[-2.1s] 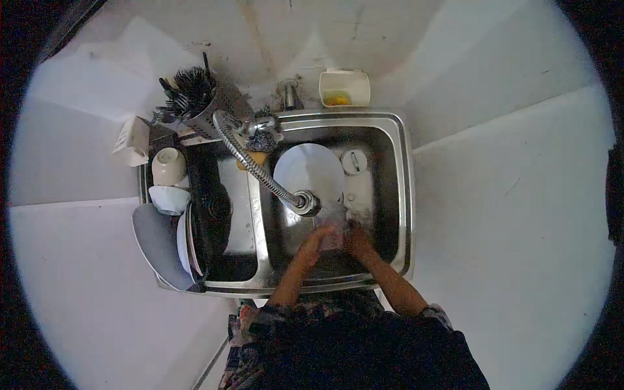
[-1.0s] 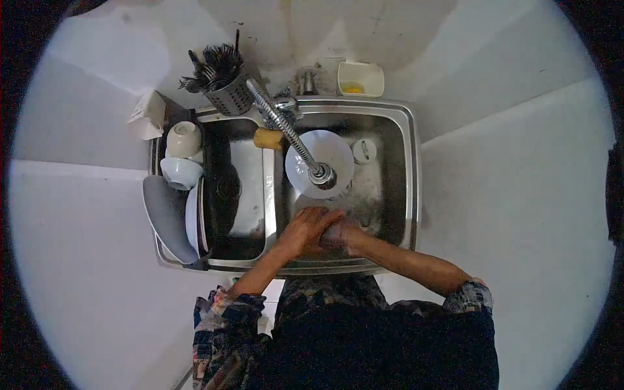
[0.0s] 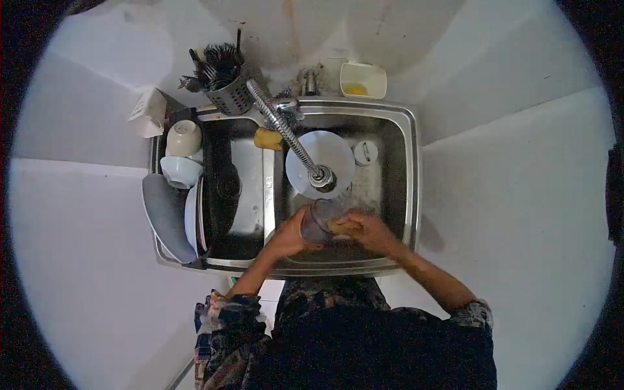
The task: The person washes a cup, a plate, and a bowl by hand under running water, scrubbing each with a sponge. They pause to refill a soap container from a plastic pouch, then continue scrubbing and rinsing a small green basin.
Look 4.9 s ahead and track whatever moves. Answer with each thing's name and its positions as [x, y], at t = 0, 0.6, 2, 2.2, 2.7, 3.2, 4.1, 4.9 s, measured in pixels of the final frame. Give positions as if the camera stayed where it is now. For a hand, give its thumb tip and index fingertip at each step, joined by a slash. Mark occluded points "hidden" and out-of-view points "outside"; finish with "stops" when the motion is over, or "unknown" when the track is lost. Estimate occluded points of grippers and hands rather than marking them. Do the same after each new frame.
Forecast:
clear plastic cup: [322, 221] [334, 239] [332, 225] [331, 229] [325, 233] [331, 230] [330, 222] [342, 235]
left hand: [320, 243]/[312, 201] [327, 240]/[323, 231] [332, 245]/[328, 199] [328, 252]/[335, 202] [319, 251]/[325, 202] [329, 249]/[338, 202] [333, 236]/[326, 195] [325, 215]/[327, 219]
right hand: [344, 221]/[340, 219] [349, 87]/[345, 82] [341, 235]/[329, 231] [334, 236]/[315, 230] [337, 214]/[335, 213] [332, 242]/[316, 233] [323, 219]/[328, 216] [348, 228]/[344, 223]

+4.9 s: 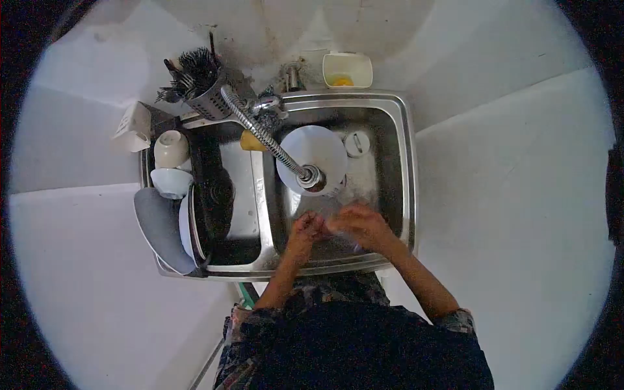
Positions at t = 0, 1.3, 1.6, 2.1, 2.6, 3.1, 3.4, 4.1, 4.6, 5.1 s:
clear plastic cup: [338, 232] [358, 214] [350, 203] [365, 195] [365, 215] [356, 212] [349, 217] [325, 208] [341, 201] [333, 189]
yellow dish sponge: hidden [337, 206] [348, 206] [364, 207] [372, 202] [380, 197] [372, 202] hidden hidden [347, 217]
left hand: [319, 213]/[322, 217] [340, 219]/[338, 217] [332, 215]/[336, 213] [354, 204]/[355, 205] [355, 209]/[359, 217] [339, 203]/[342, 210] [320, 205]/[324, 213] [306, 187]/[314, 192] [339, 188]/[332, 187] [335, 210]/[328, 193]
right hand: [342, 226]/[338, 221] [344, 215]/[343, 200] [368, 199]/[362, 190] [366, 224]/[374, 207] [374, 210]/[374, 201] [383, 199]/[382, 198] [378, 205]/[378, 202] [331, 201]/[331, 191] [346, 185]/[342, 186] [339, 184]/[343, 178]

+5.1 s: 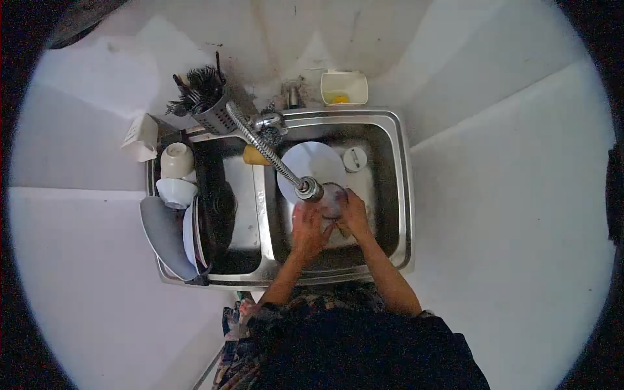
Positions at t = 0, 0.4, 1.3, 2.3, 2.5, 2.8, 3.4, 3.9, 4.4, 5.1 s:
clear plastic cup: [331, 202] [327, 207] [322, 216] [318, 219] [320, 222] [329, 206] [326, 208] [327, 206] [327, 225] [313, 245]
left hand: [332, 222]/[325, 205] [336, 223]/[314, 192] [324, 222]/[320, 191] [324, 230]/[312, 194] [328, 221]/[308, 199] [331, 205]/[316, 193] [308, 214]/[320, 212] [302, 201]/[309, 201] [319, 219]/[318, 216] [297, 238]/[296, 243]
right hand: [336, 197]/[340, 192] [335, 201]/[337, 199] [322, 219]/[323, 215] [315, 211]/[317, 211] [320, 205]/[323, 200] [344, 189]/[344, 200] [334, 220]/[330, 212] [328, 220]/[329, 212] [331, 219]/[342, 204] [315, 254]/[328, 229]

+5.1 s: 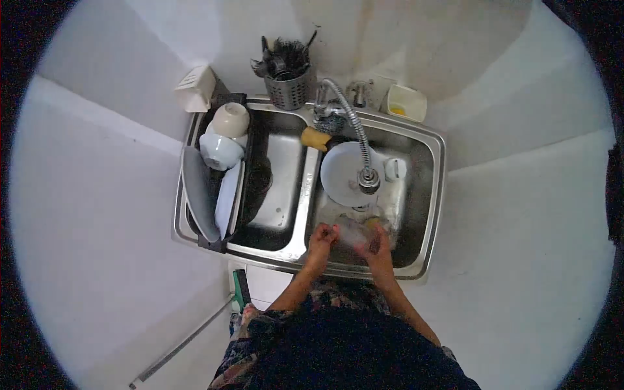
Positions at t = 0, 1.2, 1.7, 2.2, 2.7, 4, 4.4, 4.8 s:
clear plastic cup: [352, 234] [268, 206] [273, 211] stops
yellow dish sponge: [371, 225] [371, 225] [371, 225] [371, 225] hidden [378, 213] [371, 210] [370, 220]
metal spoon: [359, 209] [359, 209] [359, 209] hidden hidden [364, 221] [363, 221] [358, 219]
left hand: [338, 224]/[335, 229] [257, 220]/[264, 218] [264, 213]/[269, 208] [340, 211]/[341, 211] [360, 224]/[363, 227] [359, 225]/[357, 228] [358, 227]/[354, 228] [354, 221]/[350, 222]
right hand: [357, 242]/[370, 222] [270, 211]/[262, 185] [302, 214]/[300, 204] [359, 195]/[362, 188] [373, 224]/[371, 223] [382, 215]/[382, 210] [366, 214]/[368, 216] [360, 218]/[357, 219]

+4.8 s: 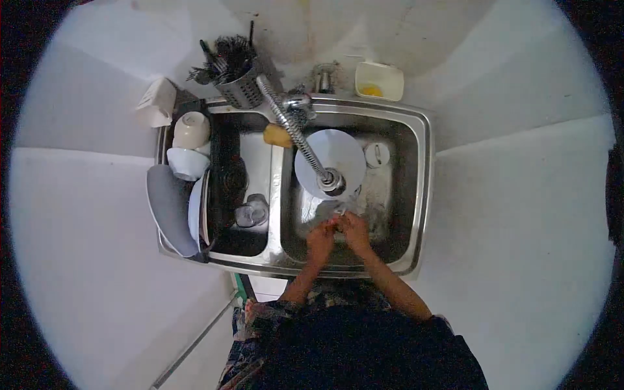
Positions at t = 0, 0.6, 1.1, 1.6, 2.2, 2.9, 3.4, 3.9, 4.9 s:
yellow dish sponge: [353, 213] [352, 228] [352, 228] [352, 228] [352, 228] [352, 228] hidden hidden [360, 228]
metal spoon: [336, 216] hidden hidden [308, 213] [256, 186] [267, 183] stops
white plate: [330, 164] [330, 164] [330, 164] [330, 164] [330, 164] [330, 164] [332, 169] [328, 200] [320, 223]
left hand: [332, 219]/[329, 219] [341, 197]/[336, 190] [339, 197]/[336, 194] [306, 223]/[306, 216] [279, 235]/[281, 229] [283, 232]/[285, 225] [320, 231]/[318, 229] [318, 206]/[320, 204] [306, 238]/[300, 224]
right hand: [339, 215]/[337, 215] [335, 185]/[337, 181] [342, 206]/[340, 197] [317, 226]/[311, 212] [251, 170]/[248, 166] [286, 198]/[287, 194] [354, 195]/[351, 192] [347, 215]/[345, 210] [360, 225]/[363, 218]

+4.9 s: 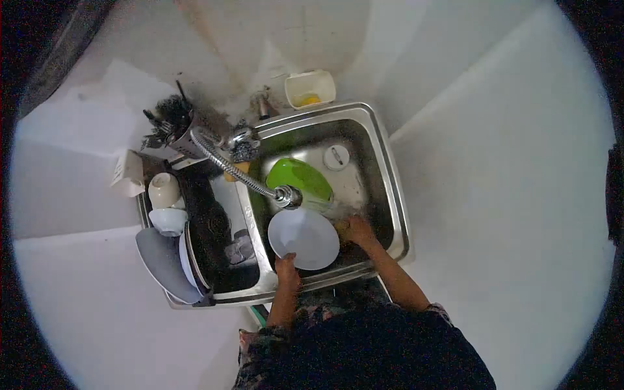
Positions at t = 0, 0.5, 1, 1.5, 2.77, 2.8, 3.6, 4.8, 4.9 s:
yellow dish sponge: [342, 230] [343, 223] [341, 205] [338, 183] hidden hidden hidden hidden hidden
white plate: [303, 238] [299, 239] [296, 236] [293, 234] [297, 225] [298, 226] [301, 238] [298, 245] hidden
left hand: [295, 255]/[286, 244] [291, 250]/[283, 239] [288, 251]/[278, 240] [288, 251]/[275, 238] [290, 239]/[281, 233] [288, 238]/[281, 233] [273, 243]/[277, 240] [266, 248]/[268, 241] unknown
right hand: [341, 227]/[343, 220] [341, 223]/[347, 212] [317, 200]/[316, 193] [336, 181]/[337, 170] [293, 98]/[293, 95] [293, 98]/[293, 95] [301, 226]/[298, 218] [276, 218]/[276, 210] [275, 219]/[275, 213]

